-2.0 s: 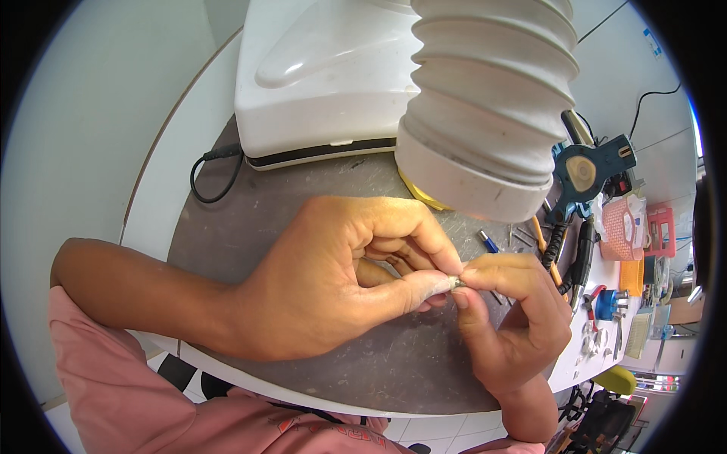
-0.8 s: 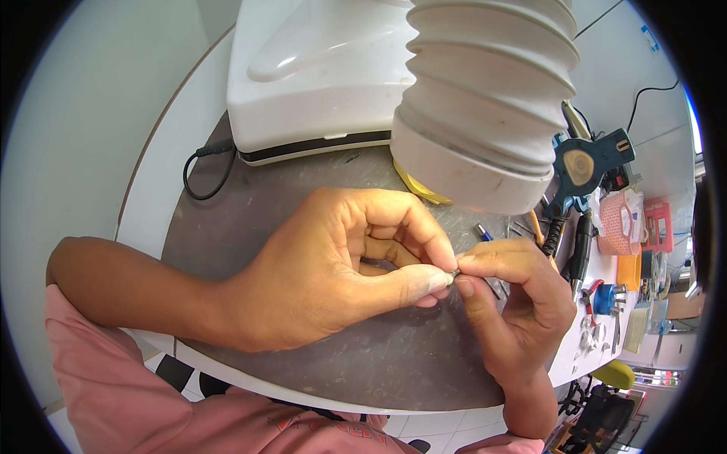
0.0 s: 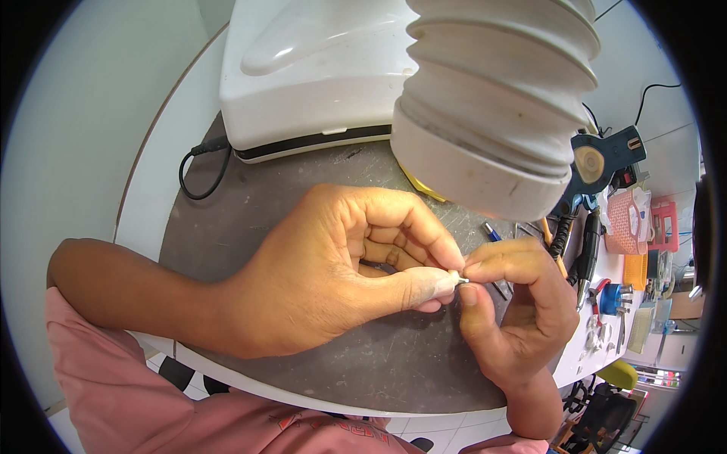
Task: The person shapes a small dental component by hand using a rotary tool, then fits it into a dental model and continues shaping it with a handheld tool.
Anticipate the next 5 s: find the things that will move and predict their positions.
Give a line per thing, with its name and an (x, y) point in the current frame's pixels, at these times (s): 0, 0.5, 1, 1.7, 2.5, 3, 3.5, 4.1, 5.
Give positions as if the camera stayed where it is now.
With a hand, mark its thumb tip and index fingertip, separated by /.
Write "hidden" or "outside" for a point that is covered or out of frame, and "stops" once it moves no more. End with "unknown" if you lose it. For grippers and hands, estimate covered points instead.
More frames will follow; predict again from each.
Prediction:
small white dental crown: (453, 276) (453, 279) (455, 276) hidden hidden hidden hidden (444, 237) (443, 239)
tiny metal dental abutment: (463, 280) (463, 280) (463, 280) hidden hidden (458, 255) hidden hidden hidden
black and silver rotary handpiece: (588, 253) (588, 253) (588, 253) (588, 253) (604, 276) (636, 322) (507, 360) (513, 347) (512, 345)
left hand: (440, 292)/(451, 260) (441, 290)/(450, 266) (441, 286)/(453, 260) (446, 269)/(454, 251) (431, 254)/(439, 205) (438, 242)/(441, 213) (433, 245)/(438, 213) (465, 276)/(446, 199) (448, 275)/(450, 221)

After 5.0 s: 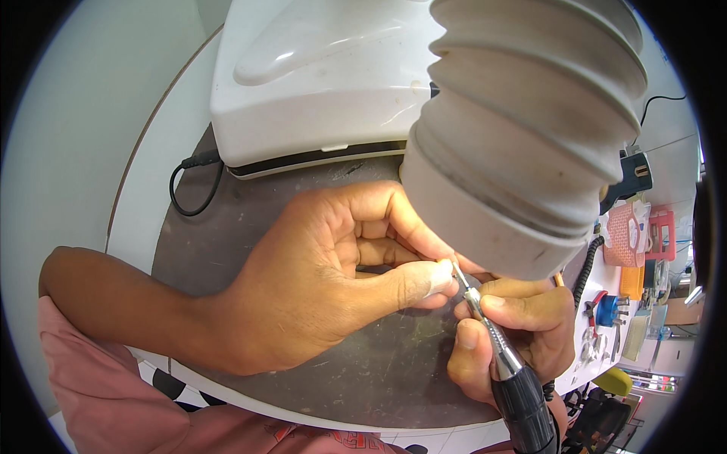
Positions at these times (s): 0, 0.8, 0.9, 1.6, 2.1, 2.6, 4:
black and silver rotary handpiece: (513, 380) (511, 376) (515, 383) (513, 382) (513, 382) (509, 386) (574, 295)
left hand: (451, 302)/(454, 244) (449, 290)/(453, 248) (451, 293)/(455, 251) (452, 287)/(451, 251) (449, 291)/(451, 249) (447, 296)/(449, 242) (447, 277)/(449, 261)
right hand: (445, 330)/(490, 293) (454, 321)/(469, 315) (455, 325)/(473, 312) (456, 321)/(468, 322) (448, 332)/(485, 307) (436, 341)/(476, 311) (566, 303)/(591, 278)

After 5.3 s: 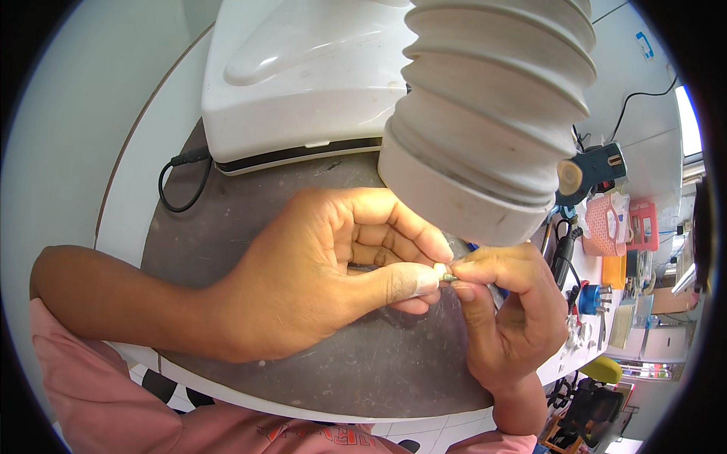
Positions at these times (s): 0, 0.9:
left hand: (430, 278)/(438, 233) (426, 289)/(437, 255)

